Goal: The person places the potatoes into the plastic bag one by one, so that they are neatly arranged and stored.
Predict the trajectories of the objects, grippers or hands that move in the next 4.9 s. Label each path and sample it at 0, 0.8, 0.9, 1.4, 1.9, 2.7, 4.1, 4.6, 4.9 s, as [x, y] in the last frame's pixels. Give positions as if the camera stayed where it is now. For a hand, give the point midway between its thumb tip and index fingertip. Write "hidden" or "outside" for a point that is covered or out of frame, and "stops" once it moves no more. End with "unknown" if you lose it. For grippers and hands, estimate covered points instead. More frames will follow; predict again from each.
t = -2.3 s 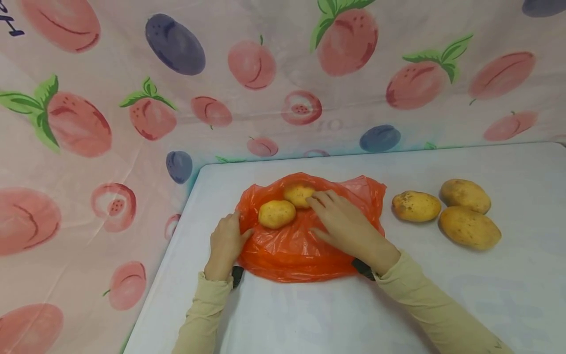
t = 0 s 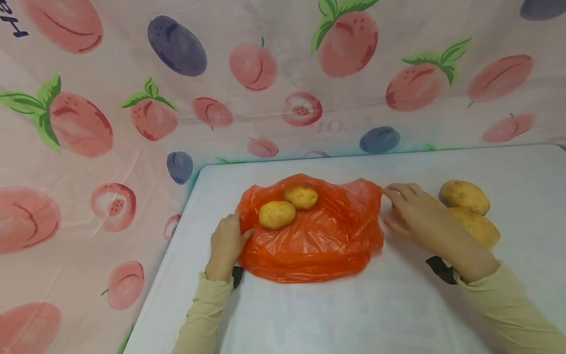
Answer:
yellow potato with dark spots: hidden [412, 206] [412, 206] [412, 204] [408, 202] [404, 199] [385, 188] [363, 192] [353, 195]
right hand: [384, 205] [398, 212] [400, 211] [402, 206] [396, 205] [392, 202] [374, 191] [353, 196] [343, 199]

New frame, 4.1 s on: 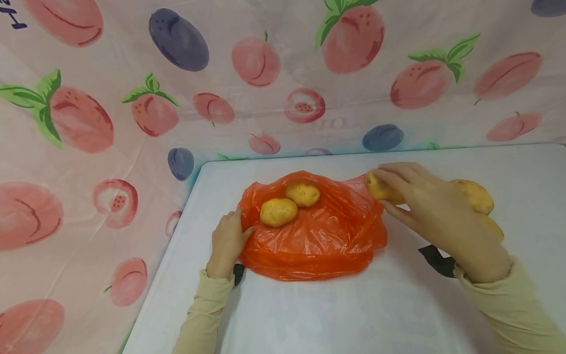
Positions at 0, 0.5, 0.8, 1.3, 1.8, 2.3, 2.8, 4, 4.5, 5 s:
yellow potato with dark spots: [389, 187] [367, 191] [357, 194] [343, 198] [336, 202] [330, 209] [325, 211] stops
right hand: [378, 190] [356, 194] [346, 198] [332, 204] [323, 208] [316, 211] [313, 212] [318, 217] [336, 216] [351, 216]

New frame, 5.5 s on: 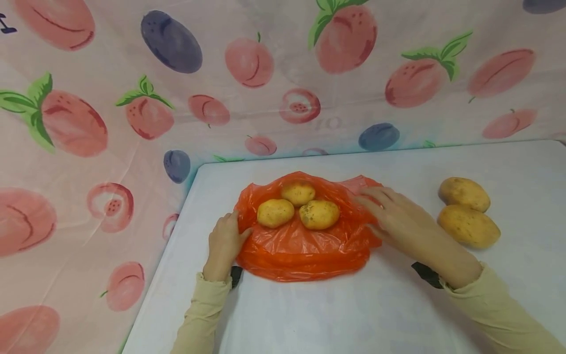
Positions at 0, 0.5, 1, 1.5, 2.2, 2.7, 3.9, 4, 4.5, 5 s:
large yellow potato: [469, 226] [469, 226] [469, 226] [469, 226] [469, 226] [463, 225] [454, 214] [452, 213] [437, 206] [425, 197]
right hand: [362, 214] [378, 213] [397, 209] [416, 219] [437, 226] [435, 221] [438, 219] [434, 218] [416, 208] [406, 203]

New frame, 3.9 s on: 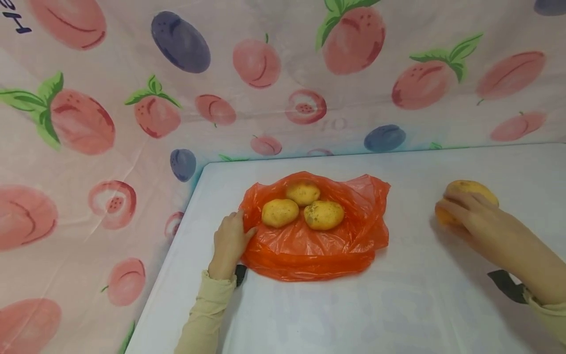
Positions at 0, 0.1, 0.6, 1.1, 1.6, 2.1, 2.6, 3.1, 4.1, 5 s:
large yellow potato: [462, 215] [459, 215] [444, 207] [433, 198] [419, 190] [398, 186] [374, 197] [354, 204] [310, 228] [293, 239]
right hand: [443, 221] [440, 220] [421, 210] [412, 205] [397, 196] [379, 192] [355, 200] [336, 211] [296, 237] [278, 246]

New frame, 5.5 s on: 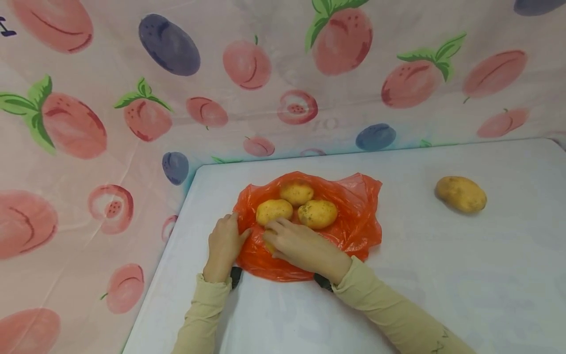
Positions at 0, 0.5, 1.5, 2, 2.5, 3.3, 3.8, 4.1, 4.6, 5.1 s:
right hand: [269, 247] [266, 245] [276, 242] [293, 238] [307, 233] [336, 223] [351, 216] [362, 212] [381, 208] [401, 200]

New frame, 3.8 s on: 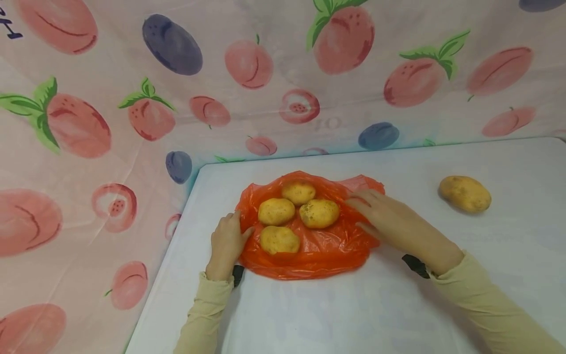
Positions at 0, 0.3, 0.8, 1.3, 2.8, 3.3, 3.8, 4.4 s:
right hand: [353, 215] [364, 211] [383, 207] [404, 199] [442, 192] [449, 193] [453, 188] [449, 184]

